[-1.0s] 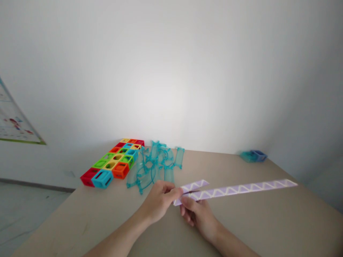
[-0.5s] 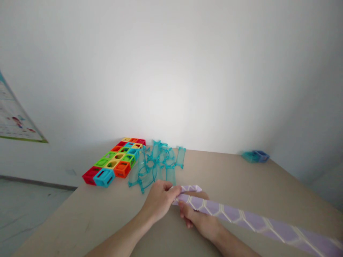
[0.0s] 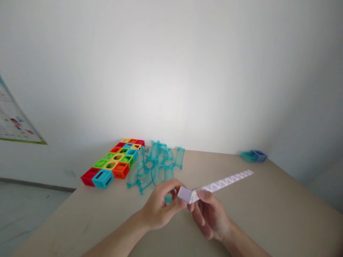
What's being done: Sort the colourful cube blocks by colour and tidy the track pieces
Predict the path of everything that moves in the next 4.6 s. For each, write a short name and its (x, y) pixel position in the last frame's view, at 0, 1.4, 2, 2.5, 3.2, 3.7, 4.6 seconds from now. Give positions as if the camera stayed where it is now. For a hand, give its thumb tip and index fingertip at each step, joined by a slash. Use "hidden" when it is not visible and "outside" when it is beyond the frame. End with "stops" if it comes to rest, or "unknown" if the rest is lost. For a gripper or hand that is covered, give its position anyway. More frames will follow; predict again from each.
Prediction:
purple and white snake puzzle: (212, 188) (214, 194) (215, 192) (213, 191) (243, 205) (242, 214) (197, 188)
left hand: (188, 202)/(189, 201) (191, 215)/(187, 215) (185, 207)/(188, 200) (188, 209)/(185, 211) (189, 193)/(187, 201) (185, 190)/(188, 210) (191, 210)/(198, 211)
right hand: (198, 189)/(190, 208) (201, 198)/(196, 219) (200, 186)/(196, 211) (194, 192)/(190, 211) (191, 190)/(195, 204) (190, 201)/(200, 211) (196, 175)/(198, 187)

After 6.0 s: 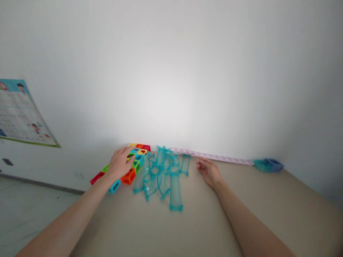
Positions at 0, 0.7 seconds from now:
slab of multicoloured cube blocks: (125, 166) (117, 178)
red cube block: (146, 148) (131, 152)
red cube block: (123, 155) (110, 162)
red cube block: (96, 178) (94, 212)
blue cube block: (114, 186) (112, 204)
blue cube block: (139, 158) (130, 165)
left hand: (135, 157)/(136, 150) (128, 171)/(128, 165)
right hand: (200, 162)/(200, 158) (185, 170)/(184, 167)

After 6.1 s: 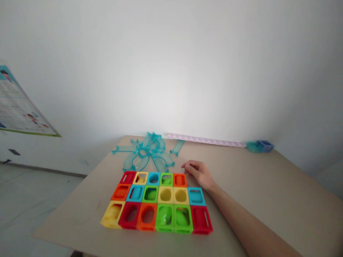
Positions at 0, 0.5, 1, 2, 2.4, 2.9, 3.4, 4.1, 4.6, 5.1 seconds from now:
slab of multicoloured cube blocks: (159, 198) (159, 198) (159, 198) (171, 196) (183, 197) (184, 197) (182, 198) (179, 196) stops
red cube block: (128, 178) (128, 178) (128, 178) (141, 176) (152, 174) (152, 176) (152, 177) (151, 178) (150, 173) (151, 172)
red cube block: (130, 215) (130, 215) (130, 215) (145, 211) (160, 211) (161, 212) (157, 213) stops
red cube block: (202, 219) (202, 219) (202, 219) (217, 222) (234, 222) (233, 222) (230, 222) (226, 220) stops
blue cube block: (196, 196) (196, 196) (196, 196) (211, 198) (224, 198) (224, 198) (221, 198) (217, 201) stops
blue cube block: (154, 178) (154, 178) (154, 178) (167, 177) (178, 177) (177, 178) (175, 178) stops
right hand: (185, 165)/(182, 169) (185, 165)/(182, 169) (184, 167)/(181, 171) (194, 174)/(195, 178) (205, 175)/(203, 178) (200, 176)/(203, 181) (198, 178)/(201, 182) (194, 177)/(189, 176) (188, 178)/(186, 178) (187, 179)/(186, 178)

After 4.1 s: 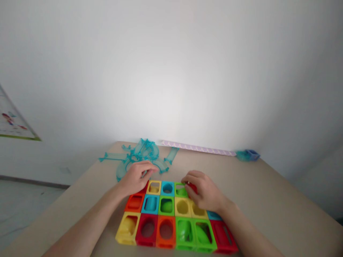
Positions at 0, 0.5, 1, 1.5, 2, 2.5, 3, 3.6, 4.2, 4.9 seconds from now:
red cube block: (142, 188) (141, 183) (142, 182) (139, 186) (144, 173) (156, 180) (157, 180) (156, 178) (156, 173) (158, 178)
red cube block: (147, 229) (147, 229) (147, 229) (147, 229) (147, 229) (140, 225) (139, 230) (143, 229) (181, 183) (175, 180)
left hand: (152, 171)/(157, 174) (149, 186)/(147, 185) (150, 192)/(149, 186) (150, 182)/(151, 186) (144, 159)/(151, 163) (156, 164)/(162, 169) (157, 165)/(162, 170) (154, 164)/(155, 170) (154, 164)/(154, 167) (160, 172)/(162, 166)
right hand: (187, 187)/(182, 185) (181, 188)/(179, 187) (181, 189)/(179, 188) (180, 189)/(178, 188) (182, 187)/(180, 185) (133, 237)/(142, 232) (136, 230)/(145, 229) (144, 221)/(144, 220) (189, 173)/(178, 183) (174, 182)/(166, 177)

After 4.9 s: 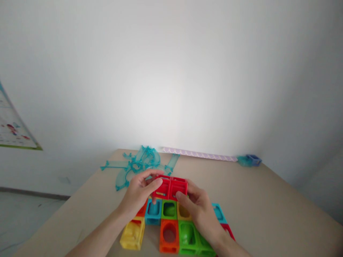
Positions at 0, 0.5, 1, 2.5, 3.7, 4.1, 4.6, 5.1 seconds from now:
red cube block: (161, 187) (154, 194) (154, 188) (152, 183) (153, 196) (156, 196) (213, 181) (215, 177)
red cube block: (178, 189) (171, 193) (169, 188) (168, 184) (168, 198) (172, 199) (225, 183) (230, 179)
red cube block: (228, 231) (228, 231) (226, 248) (184, 186) (184, 202) (188, 201) (238, 185) (244, 183)
left hand: (163, 181)/(164, 174) (165, 187)/(168, 181) (164, 181)/(166, 177) (159, 184)/(160, 170) (163, 209)/(164, 197) (164, 214)/(168, 181) (164, 209)/(169, 176) (163, 200)/(170, 193)
right hand: (177, 191)/(169, 186) (197, 202)/(192, 193) (232, 245)/(215, 228) (182, 194)/(183, 178) (176, 210)/(173, 193) (181, 207)/(177, 191) (233, 186)/(226, 175) (213, 179)/(213, 170)

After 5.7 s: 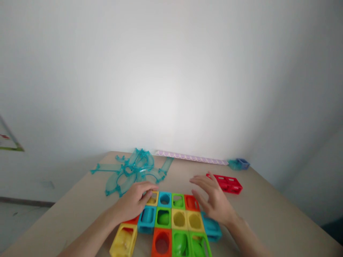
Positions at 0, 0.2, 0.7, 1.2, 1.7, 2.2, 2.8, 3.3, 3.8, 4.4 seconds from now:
blue cube block: (212, 226) (212, 226) (212, 226) (212, 226) (212, 226) (208, 224) (207, 209) (152, 191) (153, 189) (149, 189)
left hand: (154, 191)/(161, 191) (153, 190)/(159, 193) (155, 193)/(163, 192) (156, 193)/(163, 191) (155, 193)/(163, 192) (155, 193)/(163, 192) (156, 193)/(162, 195) (157, 196)/(161, 179) (156, 188)/(159, 176) (152, 184)/(157, 176)
right hand: (194, 193)/(190, 183) (182, 214)/(176, 193) (181, 210)/(177, 193) (189, 197)/(182, 195) (202, 187)/(197, 185) (215, 237)/(210, 220) (209, 210)/(220, 206) (162, 194)/(163, 187) (164, 207)/(164, 195) (166, 207)/(170, 194)

